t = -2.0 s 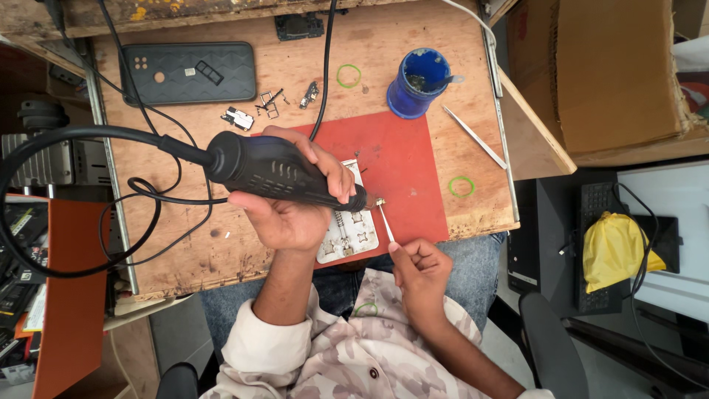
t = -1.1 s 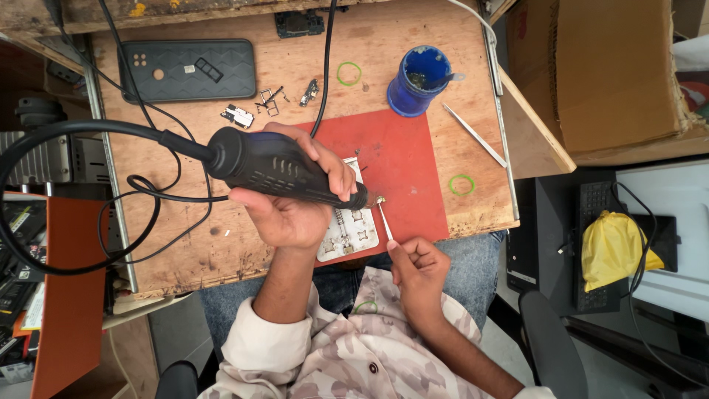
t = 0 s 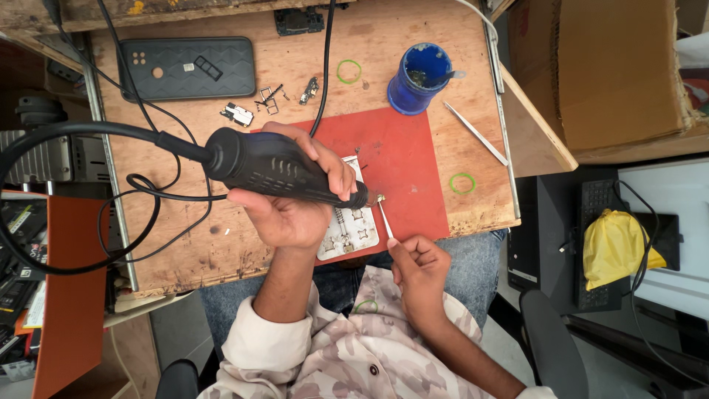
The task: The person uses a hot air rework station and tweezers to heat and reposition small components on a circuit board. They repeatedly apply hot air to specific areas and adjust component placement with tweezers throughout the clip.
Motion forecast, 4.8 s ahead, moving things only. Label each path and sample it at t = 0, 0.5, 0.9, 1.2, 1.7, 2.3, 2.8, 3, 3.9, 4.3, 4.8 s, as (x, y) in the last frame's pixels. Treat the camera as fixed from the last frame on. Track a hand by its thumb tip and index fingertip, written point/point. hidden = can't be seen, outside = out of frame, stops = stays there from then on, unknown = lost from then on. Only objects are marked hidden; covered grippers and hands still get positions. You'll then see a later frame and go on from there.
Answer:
black hot air gun: (282, 167) (289, 174) (289, 177) (293, 176) (304, 177) (288, 182) (295, 176) (293, 177) (296, 178) (296, 179) (304, 181)
left hand: (226, 206)/(308, 160) (239, 215)/(313, 157) (237, 218)/(314, 159) (240, 216)/(318, 160) (257, 216)/(329, 160) (241, 224)/(316, 166) (248, 217)/(319, 159) (247, 218)/(318, 159) (248, 220)/(321, 161) (250, 220)/(322, 161) (259, 221)/(331, 162)

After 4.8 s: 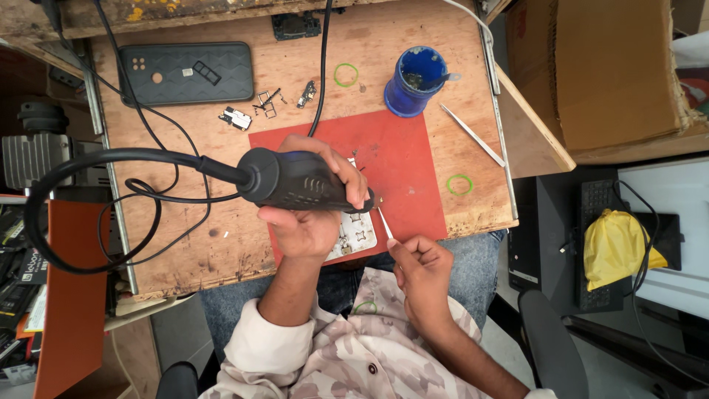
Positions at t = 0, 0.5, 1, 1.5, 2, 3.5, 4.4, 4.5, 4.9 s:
black hot air gun: (301, 182) (292, 185) (280, 187) (274, 187) (273, 187) (200, 210) stops
metal tweezers: (389, 234) (388, 234) (389, 235) (389, 234) (389, 234) (390, 236) (389, 236) (389, 236) (403, 245)
left hand: (256, 223)/(328, 164) (246, 229)/(319, 165) (231, 234)/(309, 168) (225, 236)/(302, 167) (224, 235)/(301, 167) (129, 283)/(195, 182) stops
right hand: (392, 241)/(400, 260) (392, 242)/(399, 260) (394, 244)/(398, 259) (393, 243)/(397, 260) (393, 243)/(397, 260) (394, 245)/(398, 262) (393, 246)/(397, 260) (393, 246)/(397, 261) (403, 255)/(405, 266)

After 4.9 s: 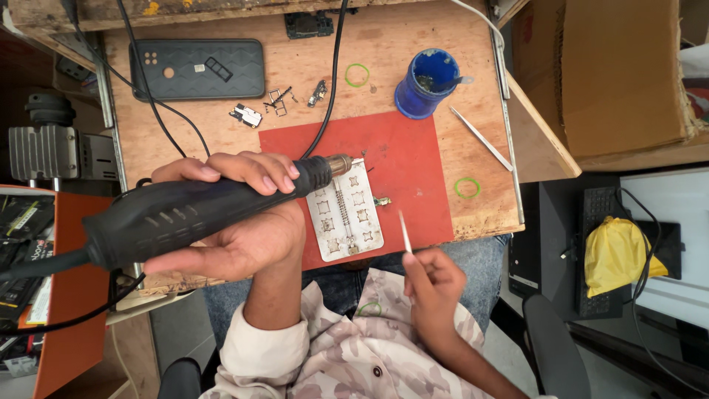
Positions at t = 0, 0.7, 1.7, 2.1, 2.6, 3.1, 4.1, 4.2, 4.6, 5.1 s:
black hot air gun: (208, 206) (209, 208) (250, 199) (252, 205) (244, 205) (250, 206) (302, 196) (309, 195) (320, 193) (317, 189)
metal tweezers: (408, 246) (452, 231) (453, 216) (438, 232) (418, 235) (397, 234) (395, 232) stops
left hand: (136, 276)/(210, 179) (133, 279)/(211, 179) (182, 256)/(261, 171) (193, 265)/(267, 173) (185, 266)/(261, 173) (190, 267)/(270, 175) (264, 244)/(330, 170) (275, 243)/(337, 172) (292, 239)/(346, 171) (287, 235)/(340, 166)
right hand: (408, 256)/(409, 268) (429, 227)/(431, 229) (428, 213)/(422, 219) (418, 221)/(415, 221) (414, 250)/(417, 233) (401, 251)/(402, 230) (402, 258)/(397, 228) stops

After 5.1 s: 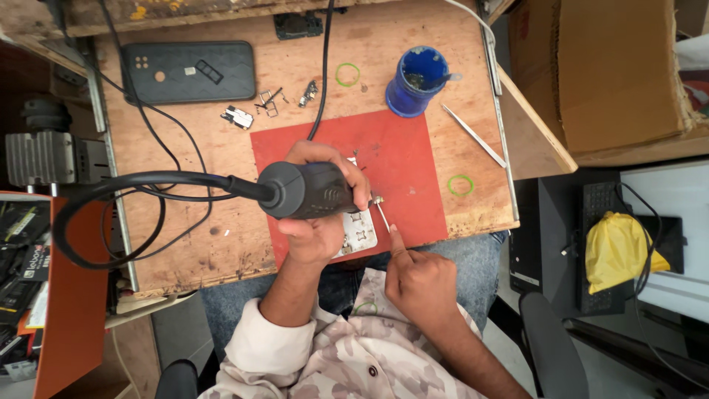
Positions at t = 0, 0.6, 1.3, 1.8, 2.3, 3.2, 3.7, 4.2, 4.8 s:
black hot air gun: (311, 190) (305, 177) (295, 168) (294, 170) (296, 172) (295, 181) (287, 184) stops
left hand: (281, 236)/(334, 166) (271, 217)/(326, 158) (256, 206)/(319, 152) (256, 211)/(317, 157) (263, 211)/(320, 151) (261, 225)/(314, 156) (248, 230)/(308, 163) stops

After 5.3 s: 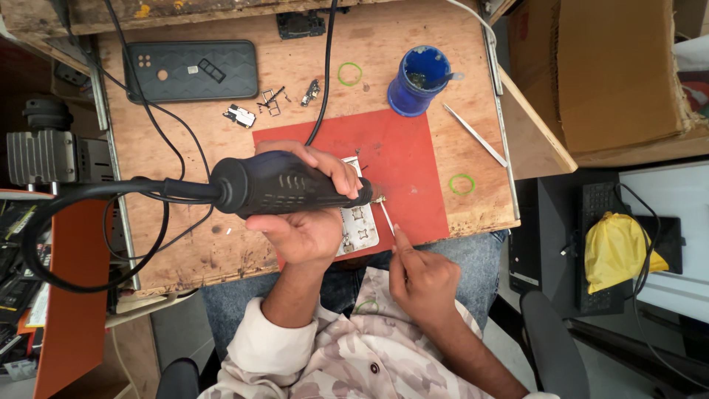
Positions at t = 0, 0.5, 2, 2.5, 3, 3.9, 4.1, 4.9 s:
black hot air gun: (285, 184) (284, 183) hidden (63, 248) (115, 150) (384, 0) outside outside
metal tweezers: (393, 228) (391, 228) (391, 228) (394, 231) (412, 231) (427, 77) (413, 87) (376, 226)
white metal circuit board holder: (351, 218) (351, 218) (351, 218) (351, 218) (351, 218) (351, 218) (351, 218) (297, 213)
right hand: (398, 249)/(396, 227) (399, 254)/(394, 226) (398, 251)/(393, 230) (399, 251)/(396, 228) (396, 245)/(392, 234) (388, 95)/(390, 108) (381, 94)/(383, 101) (383, 239)/(382, 217)

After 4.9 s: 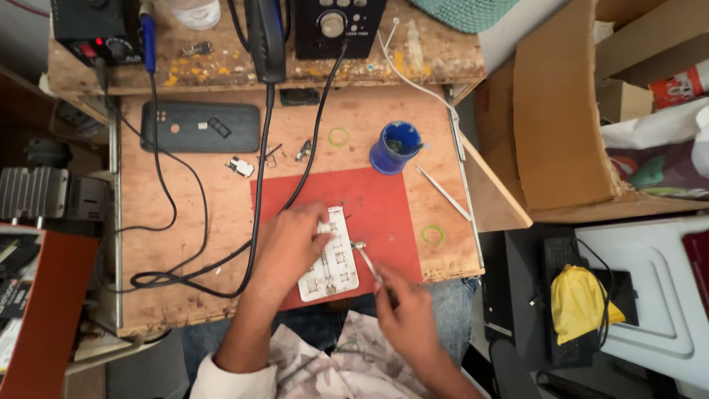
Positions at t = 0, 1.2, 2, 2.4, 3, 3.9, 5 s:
metal tweezers: (374, 273) (367, 266) (387, 253) (394, 289) (398, 278) (388, 276) (434, 254)
small green circuit board: (358, 245) (358, 245) (377, 222) (385, 264) (387, 240) (359, 217) (376, 213)
white metal circuit board holder: (328, 256) (323, 244) (309, 230) stops
left hand: (330, 236)/(321, 222) (318, 209)/(314, 202) (333, 209)/(334, 200) (347, 231)/(355, 229) (358, 242)/(365, 232) (340, 228)/(340, 231) (379, 234)/(374, 229)
right hand: (380, 284)/(380, 264) (369, 274)/(372, 263) (385, 265)/(387, 257) (393, 291)/(401, 283) (401, 296)/(398, 285) (387, 291)/(393, 272) (430, 268)/(436, 256)

